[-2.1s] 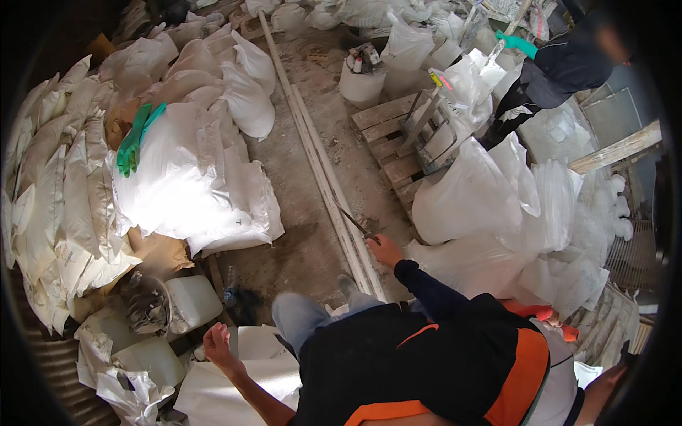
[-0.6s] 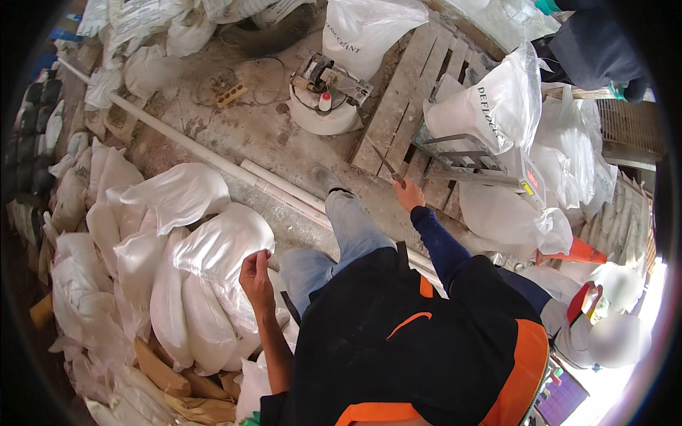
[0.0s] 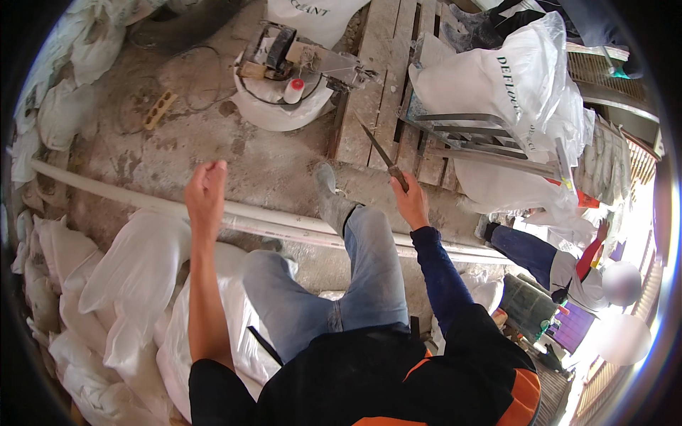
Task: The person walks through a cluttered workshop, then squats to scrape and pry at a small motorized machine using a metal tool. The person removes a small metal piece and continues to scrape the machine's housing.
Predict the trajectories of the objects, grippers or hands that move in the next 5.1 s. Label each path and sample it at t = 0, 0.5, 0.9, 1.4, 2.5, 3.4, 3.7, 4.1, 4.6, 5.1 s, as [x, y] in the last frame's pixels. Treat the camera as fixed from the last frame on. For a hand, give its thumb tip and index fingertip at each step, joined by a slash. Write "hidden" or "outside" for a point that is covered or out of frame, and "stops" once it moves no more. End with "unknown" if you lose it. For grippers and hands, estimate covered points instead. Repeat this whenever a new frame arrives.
long knife with wooden handle: [385, 158] [372, 124] [371, 127] [365, 126] [360, 130] [373, 103] [368, 95] [360, 84] [361, 86] [354, 71]
portable bag-sewing machine with thread spool: [298, 64] [298, 64] [321, 62] [315, 58] [323, 61] [314, 59] [313, 59] [313, 58] [315, 57] [315, 52]
left hand: [221, 165]/[220, 166] [256, 72]/[249, 61] [272, 68]/[260, 54] [269, 75]/[260, 55] [279, 73]/[266, 56] [266, 63]/[259, 45] [265, 63]/[258, 47] [266, 63]/[258, 48] stops
right hand: [394, 180]/[402, 173] [384, 148]/[392, 139] [381, 152]/[391, 143] [375, 153]/[387, 145] [360, 157]/[373, 154] [381, 128]/[389, 120] [378, 117]/[387, 109] [369, 108]/[379, 100] [363, 103]/[373, 98] [359, 94]/[369, 91]

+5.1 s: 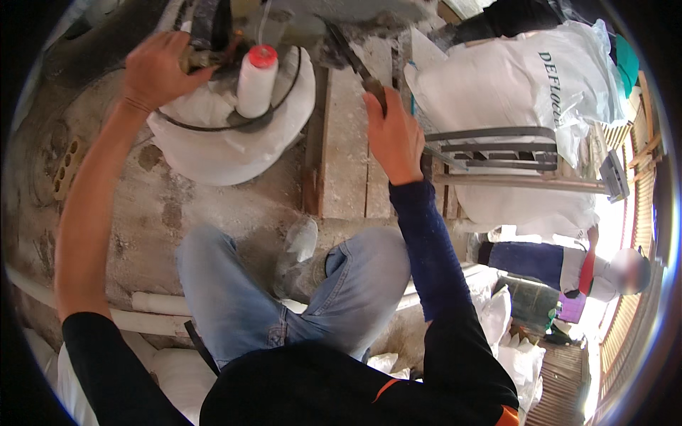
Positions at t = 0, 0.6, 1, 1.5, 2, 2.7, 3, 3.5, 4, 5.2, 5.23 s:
long knife with wooden handle: [358, 66] [363, 73] [364, 77] [374, 84] [357, 65] [372, 75] [380, 84] [371, 80] [369, 77] [411, 130] [411, 130]
portable bag-sewing machine with thread spool: [298, 19] [314, 11] [318, 26] [323, 31] [304, 28] [320, 24] [329, 33] [311, 38] [318, 41] [312, 48] [311, 47]
left hand: [205, 64]/[190, 37] outside outside outside outside outside outside outside outside outside outside
right hand: [372, 106]/[384, 101] [369, 107]/[383, 100] [370, 107]/[384, 100] [379, 115]/[392, 107] [371, 103]/[386, 93] [382, 101]/[392, 95] [385, 115]/[395, 105] [393, 117]/[400, 107] [385, 113]/[391, 104] [432, 186]/[440, 180] [432, 185]/[440, 179]

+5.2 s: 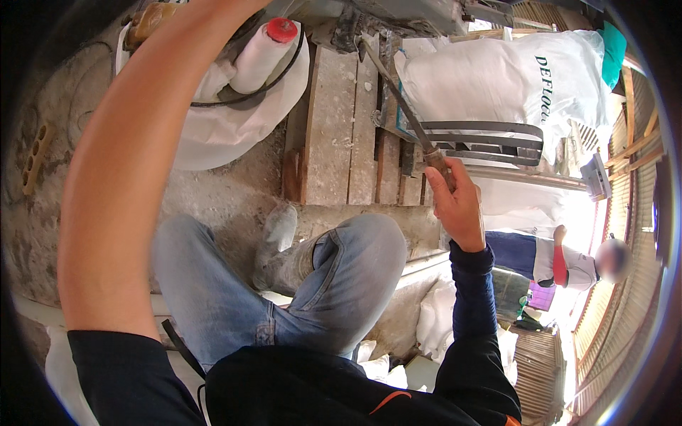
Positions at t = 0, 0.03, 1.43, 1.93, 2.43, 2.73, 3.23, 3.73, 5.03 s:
long knife with wooden handle: [409, 115] [410, 114] [406, 66] [386, 29] [381, 36] [363, 49] [322, 97] [315, 67] [313, 41]
portable bag-sewing machine with thread spool: [325, 17] [325, 16] outside outside outside outside outside stops
right hand: [430, 172]/[436, 166] [430, 171]/[435, 165] [381, 62]/[374, 65] [354, 36]/[352, 35] [353, 44]/[345, 40] [352, 48]/[336, 45] [320, 100]/[283, 109] [299, 83]/[264, 104] [297, 59]/[278, 81]

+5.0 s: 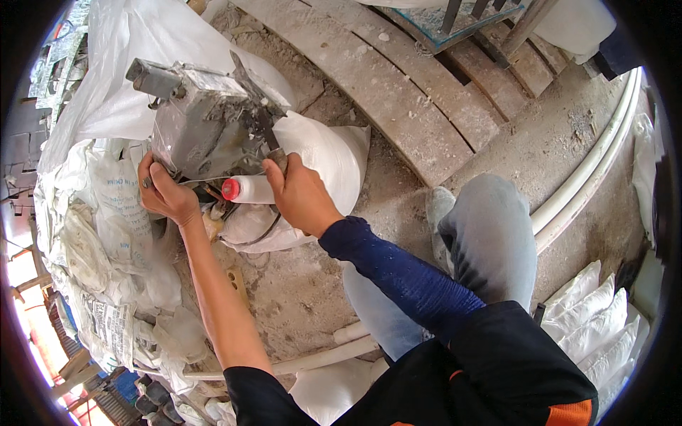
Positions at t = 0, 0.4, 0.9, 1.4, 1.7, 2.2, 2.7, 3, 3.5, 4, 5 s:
long knife with wooden handle: [269, 136] [280, 127] [280, 117] [331, 146] [378, 97] [346, 84] [340, 68] [357, 95] [396, 77] [366, 129] [379, 87]
portable bag-sewing machine with thread spool: [205, 133] [206, 132] [205, 129] [209, 129] [215, 124] [211, 124] [216, 122] [211, 125] [216, 125] [207, 135] [186, 156]
left hand: [153, 166]/[155, 149] [154, 162]/[156, 146] [153, 162]/[155, 146] [156, 161]/[157, 147] [164, 150]/[164, 140] [165, 147]/[163, 138] [166, 146]/[165, 139] [163, 147]/[163, 139] [156, 153]/[158, 140] [148, 166]/[151, 151] [144, 183]/[139, 171]
right hand: [272, 166]/[291, 174] [283, 164]/[303, 172] [280, 154]/[303, 158] [329, 163]/[349, 157] [432, 115]/[454, 99] [403, 85]/[423, 60] [386, 80]/[414, 60] [405, 110]/[420, 91] [421, 106]/[430, 83] [407, 136]/[414, 114] [411, 99]/[410, 74]

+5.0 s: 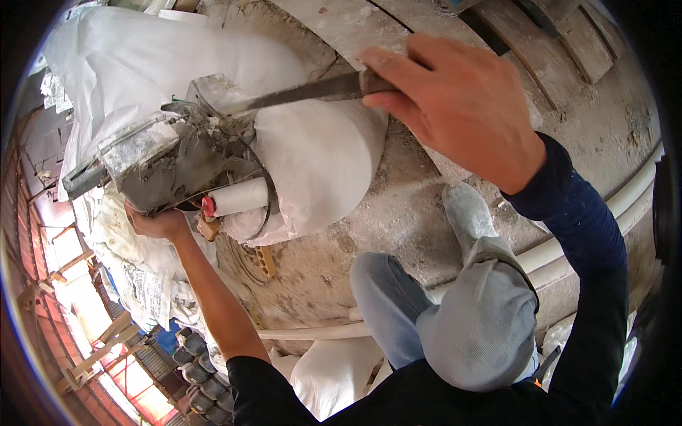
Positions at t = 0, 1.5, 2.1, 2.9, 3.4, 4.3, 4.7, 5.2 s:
long knife with wooden handle: [330, 87] [308, 101] [298, 106] [272, 75] [251, 93] [247, 100] [269, 85] [308, 68]
portable bag-sewing machine with thread spool: [176, 165] [185, 155] [184, 148] [182, 147] [181, 149] [181, 154] [185, 137] [181, 149]
left hand: [140, 202]/[136, 188] [133, 188]/[134, 169] [134, 185]/[137, 170] [136, 183]/[139, 171] [138, 185]/[138, 172] [136, 188]/[137, 173] [138, 178]/[140, 163] [137, 182]/[141, 170]
right hand: [385, 96]/[380, 58] [373, 124]/[372, 87] [376, 116]/[370, 61] [316, 63]/[299, 34] [301, 74]/[278, 47] [289, 92]/[289, 63] [301, 85]/[300, 55] [387, 60]/[364, 17]

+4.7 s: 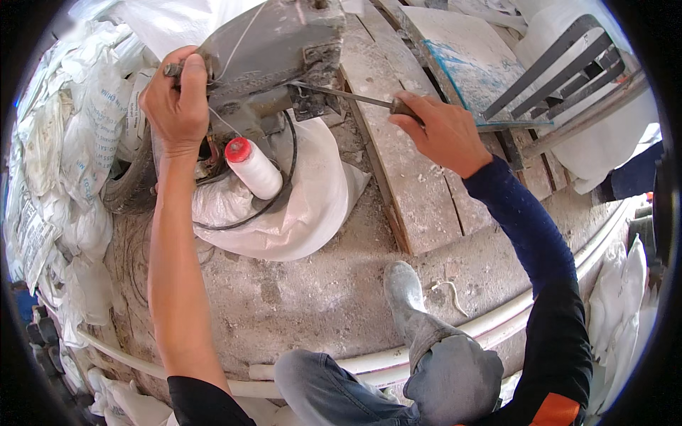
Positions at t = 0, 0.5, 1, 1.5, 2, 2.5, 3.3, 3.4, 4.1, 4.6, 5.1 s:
long knife with wooden handle: [362, 99] [413, 109] [421, 101] [421, 103] [424, 125] [394, 99] [416, 120] [425, 135] [419, 179] [409, 174] [400, 159]
portable bag-sewing machine with thread spool: [261, 75] [255, 78] [258, 76] [261, 73] [254, 77] [251, 80] [251, 79] [252, 77] [241, 78] stops
left hand: [184, 60]/[191, 52] [186, 60]/[191, 57] [193, 57]/[195, 56] [195, 57]/[198, 53] [183, 57]/[189, 53] [177, 60]/[183, 53] [178, 60]/[184, 54] [178, 60]/[184, 55] [314, 97]/[292, 93] [306, 97]/[300, 101] [310, 98]/[301, 103]
right hand: [393, 116]/[400, 98] [474, 135]/[474, 108] [483, 122]/[491, 102] [477, 135]/[486, 130] [457, 134]/[455, 155] [436, 115]/[437, 105] [464, 146]/[463, 129] [464, 161]/[464, 147] [438, 211]/[436, 209] [429, 206]/[427, 203] [426, 195]/[423, 192]

